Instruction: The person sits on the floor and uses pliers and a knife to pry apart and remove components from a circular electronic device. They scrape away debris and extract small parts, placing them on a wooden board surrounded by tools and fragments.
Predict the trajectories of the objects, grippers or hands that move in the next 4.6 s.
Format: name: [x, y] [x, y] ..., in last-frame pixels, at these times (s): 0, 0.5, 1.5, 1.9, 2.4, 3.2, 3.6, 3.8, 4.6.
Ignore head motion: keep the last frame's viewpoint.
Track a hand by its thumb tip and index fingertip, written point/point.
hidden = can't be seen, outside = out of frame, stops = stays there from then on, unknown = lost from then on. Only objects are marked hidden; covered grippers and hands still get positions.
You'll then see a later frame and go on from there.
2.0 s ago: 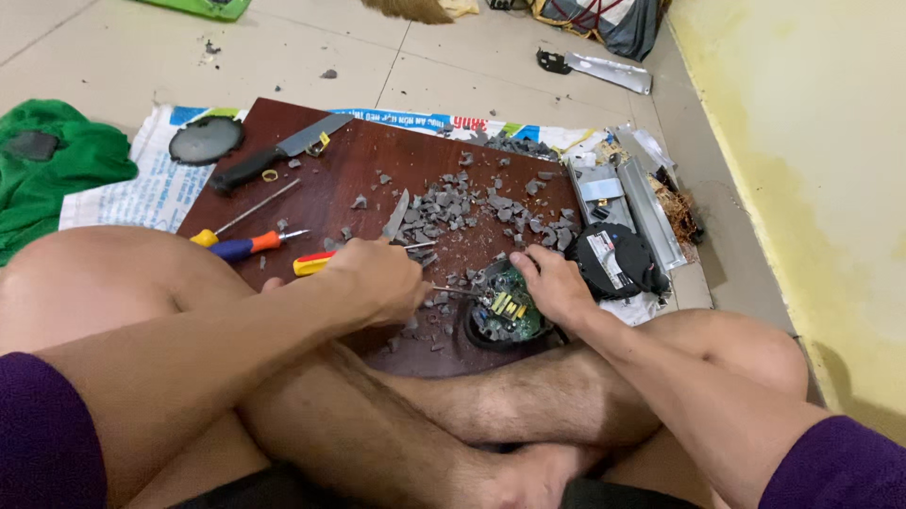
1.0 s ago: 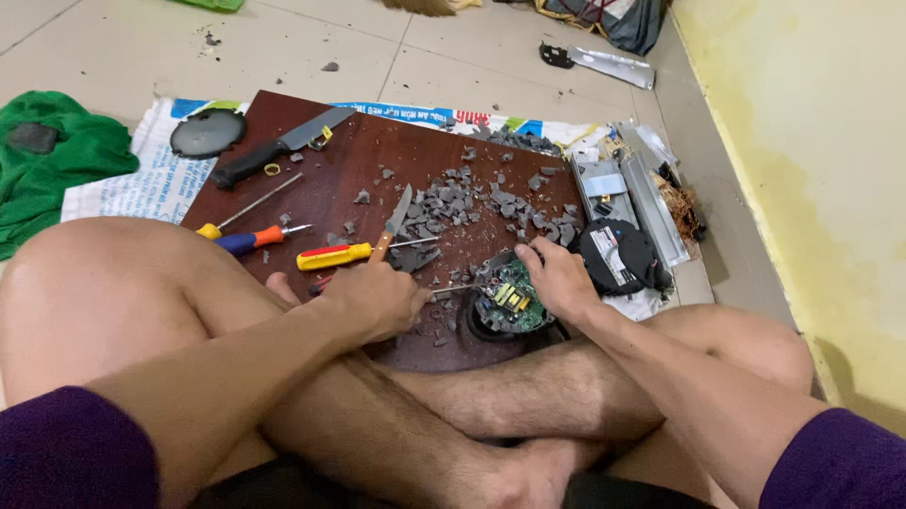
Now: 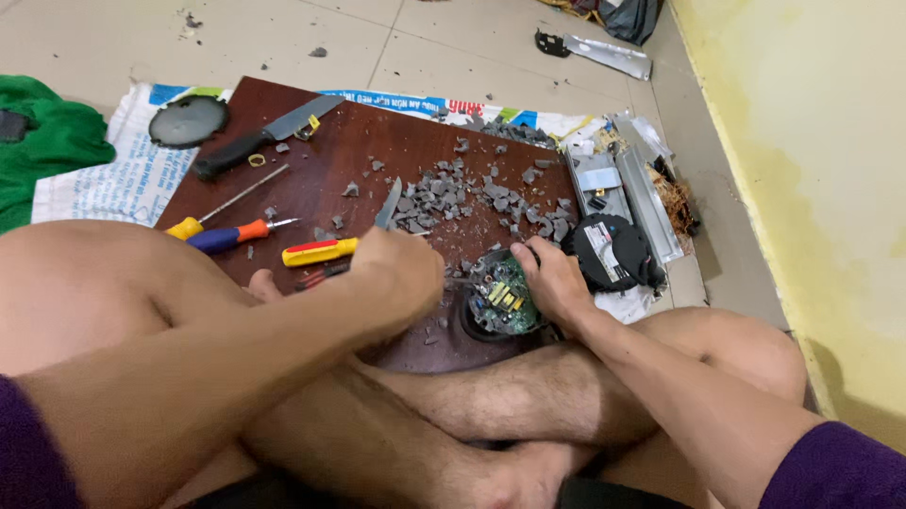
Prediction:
long thin screwdriver with dark handle: [450, 281] [434, 287] [429, 280] [450, 285] [460, 291] [430, 285] [432, 289] [440, 287] hidden
round black device with green circuit board: [503, 297] [503, 295] [501, 298] [502, 299] [500, 298] [501, 294] [503, 299] [501, 299] [485, 303]
left hand: [424, 284]/[405, 286] [414, 294]/[397, 303] [412, 281]/[387, 281] [420, 293]/[409, 300] [425, 304]/[425, 308] [405, 291]/[385, 299] [417, 291]/[393, 294] [419, 290]/[398, 291] [413, 297]/[412, 299]
right hand: [515, 241]/[521, 247] [517, 243]/[521, 248] [517, 245]/[520, 249] [515, 242]/[520, 249] [512, 243]/[518, 249] [516, 245]/[522, 249] [509, 248]/[514, 250] [508, 248]/[512, 251] [493, 277]/[501, 279]

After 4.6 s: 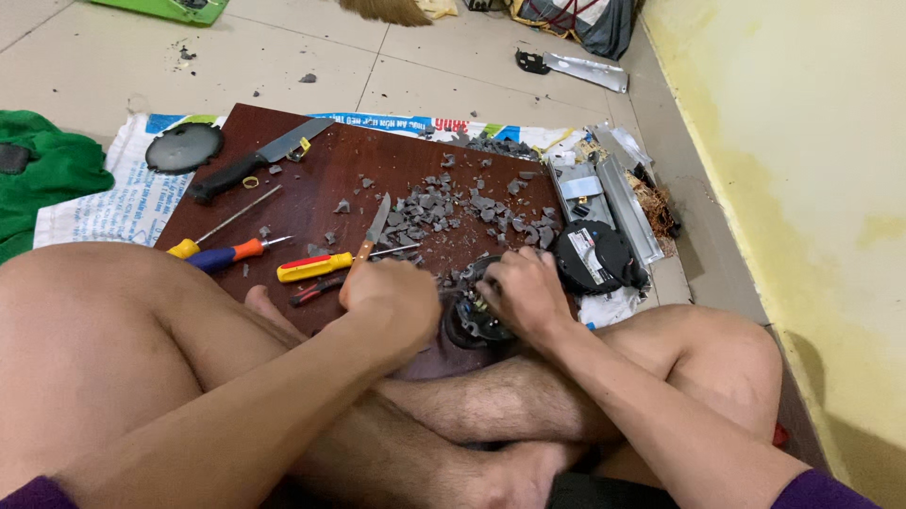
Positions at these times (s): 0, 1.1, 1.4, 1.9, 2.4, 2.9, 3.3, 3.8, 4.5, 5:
long thin screwdriver with dark handle: hidden [428, 308] [431, 308] [436, 307] [439, 304] [432, 324] [448, 335] stops
round black device with green circuit board: [478, 311] [488, 313] [490, 312] [489, 315] [488, 313] [498, 303] [519, 298] stops
red and black pliers: [328, 287] [328, 287] [328, 287] [328, 287] [328, 287] [328, 287] [385, 273] [404, 271] [446, 280] [439, 284]
left hand: [408, 306]/[407, 309] [415, 312]/[387, 322] [421, 315]/[392, 321] [414, 311]/[392, 321] [413, 309]/[394, 315] [419, 310]/[395, 328] [378, 298]/[371, 285] [401, 293]/[373, 284] [418, 291]/[422, 277] [404, 303]/[413, 279]
right hand: [485, 286]/[493, 287] [483, 284]/[487, 288] [480, 292]/[488, 290] [479, 291]/[490, 288] [482, 292]/[489, 284] [507, 263]/[508, 261] [510, 281]/[512, 279] [519, 268]/[514, 259] [505, 279]/[505, 269] [499, 279]/[498, 276]

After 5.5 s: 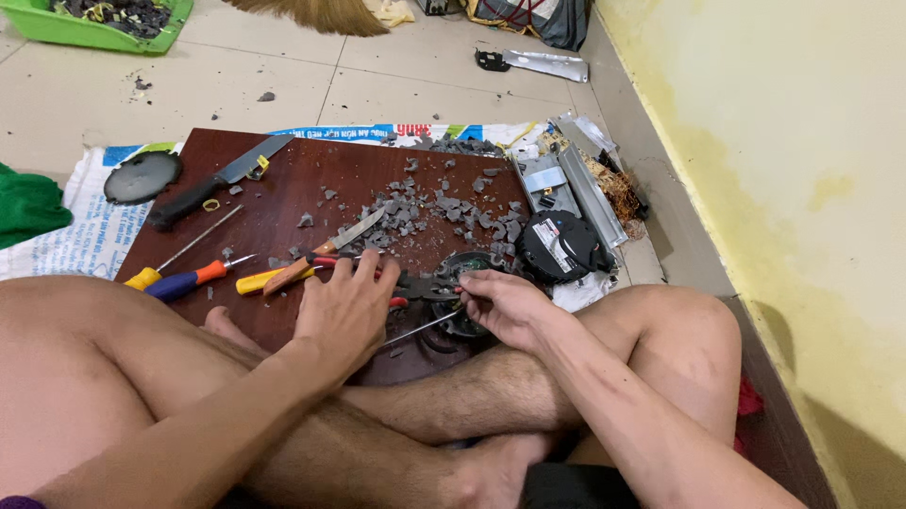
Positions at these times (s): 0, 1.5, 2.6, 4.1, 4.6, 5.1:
red and black pliers: [396, 287] [397, 290] [388, 277] [388, 276] [373, 296] [360, 308]
small gray-coated electronic component: [454, 286] [447, 297] [443, 287] [440, 309] [431, 307] [422, 305]
left hand: [370, 311]/[385, 269] [376, 304]/[393, 265] [382, 295]/[368, 282] [382, 301]/[373, 287] [357, 313]/[350, 297] [360, 321]/[344, 292]
right hand: [461, 281]/[462, 277] [445, 300]/[455, 288] [451, 278]/[444, 279] [446, 312]/[441, 310] [533, 303]/[531, 298] [530, 294]/[536, 291]

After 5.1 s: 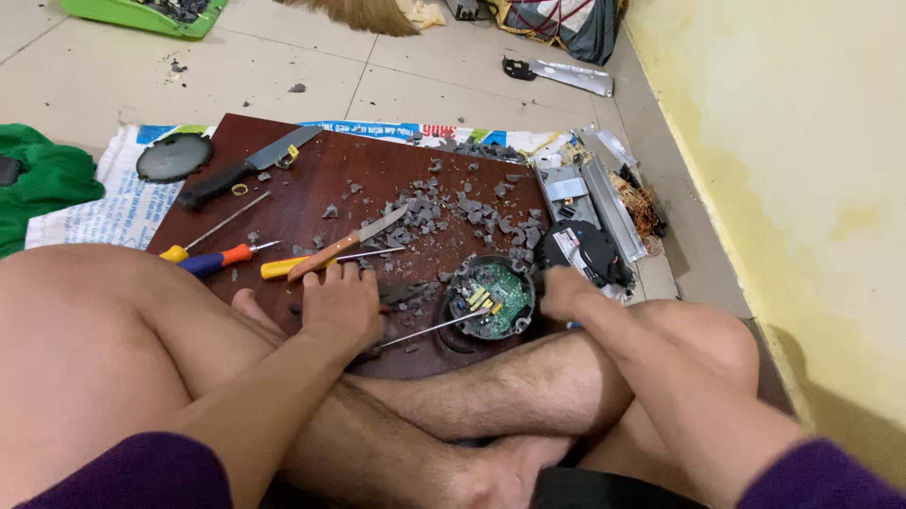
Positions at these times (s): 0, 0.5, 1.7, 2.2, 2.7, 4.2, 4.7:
red and black pliers: [379, 298] [342, 300] stops
left hand: [378, 312]/[364, 283] [432, 316]/[436, 302] [428, 309]/[430, 310] [431, 309]/[432, 305] [430, 313]/[434, 310] [440, 307]/[445, 311] [431, 298]/[429, 312]
right hand: [544, 300]/[551, 297] [443, 300]/[441, 289] [434, 308]/[436, 301] [435, 310]/[437, 302] [443, 314]/[437, 309] [445, 311]/[442, 309] [433, 312]/[432, 312]

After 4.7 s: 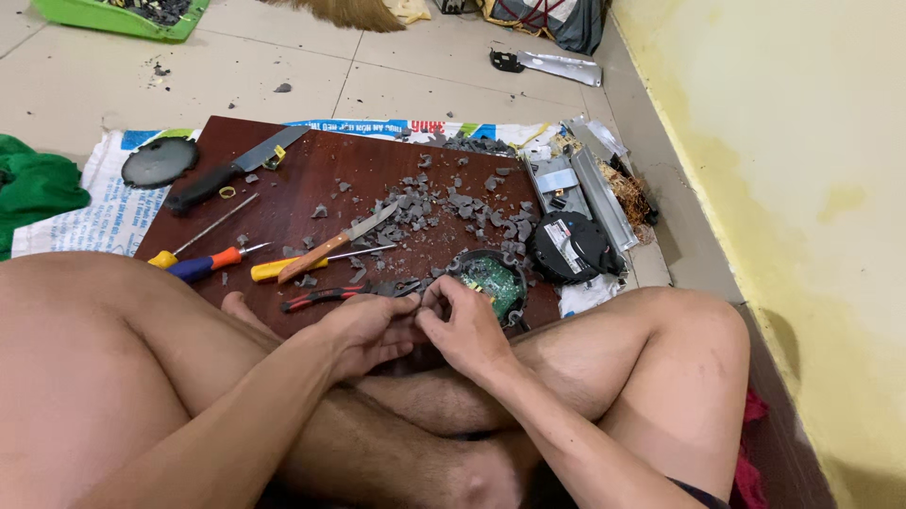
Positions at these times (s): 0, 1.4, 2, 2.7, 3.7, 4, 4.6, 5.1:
left hand: [424, 297]/[423, 311] [417, 303]/[424, 290] [415, 304]/[418, 308] [423, 312]/[422, 314] [413, 317]/[415, 318] [409, 310]/[411, 303] [418, 303]/[421, 299] [418, 309]/[428, 300]
right hand: [426, 311]/[425, 311] [424, 299]/[420, 309] [426, 312]/[421, 318] [436, 300]/[429, 307] [431, 307]/[427, 314] [426, 282]/[412, 311] [424, 309]/[421, 311] [423, 311]/[422, 318]

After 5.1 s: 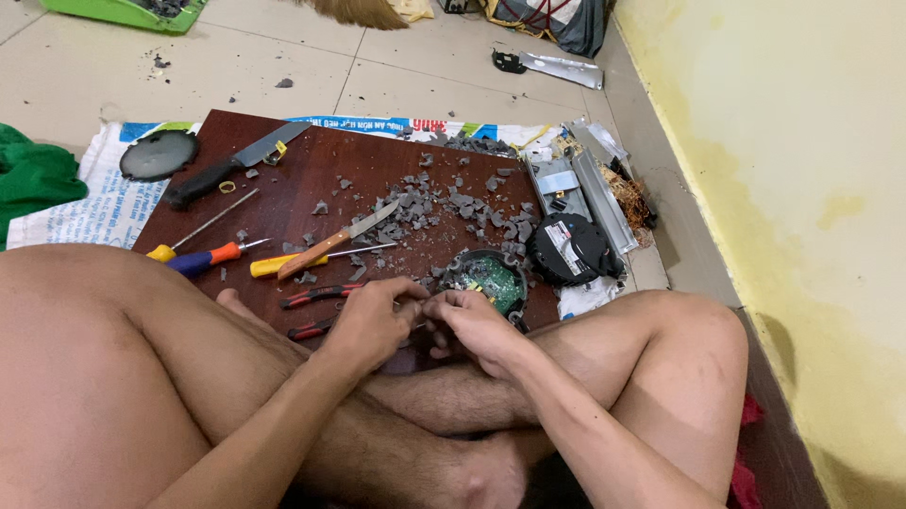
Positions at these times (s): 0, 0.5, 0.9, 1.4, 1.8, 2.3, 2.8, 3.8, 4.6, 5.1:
left hand: [418, 306]/[428, 298] [415, 304]/[421, 306] [418, 295]/[417, 307] [412, 286]/[416, 304] [413, 290]/[410, 297] [411, 289]/[401, 293] [409, 282]/[397, 287] [404, 282]/[390, 286] [381, 266]/[387, 274] [409, 305]/[413, 295]

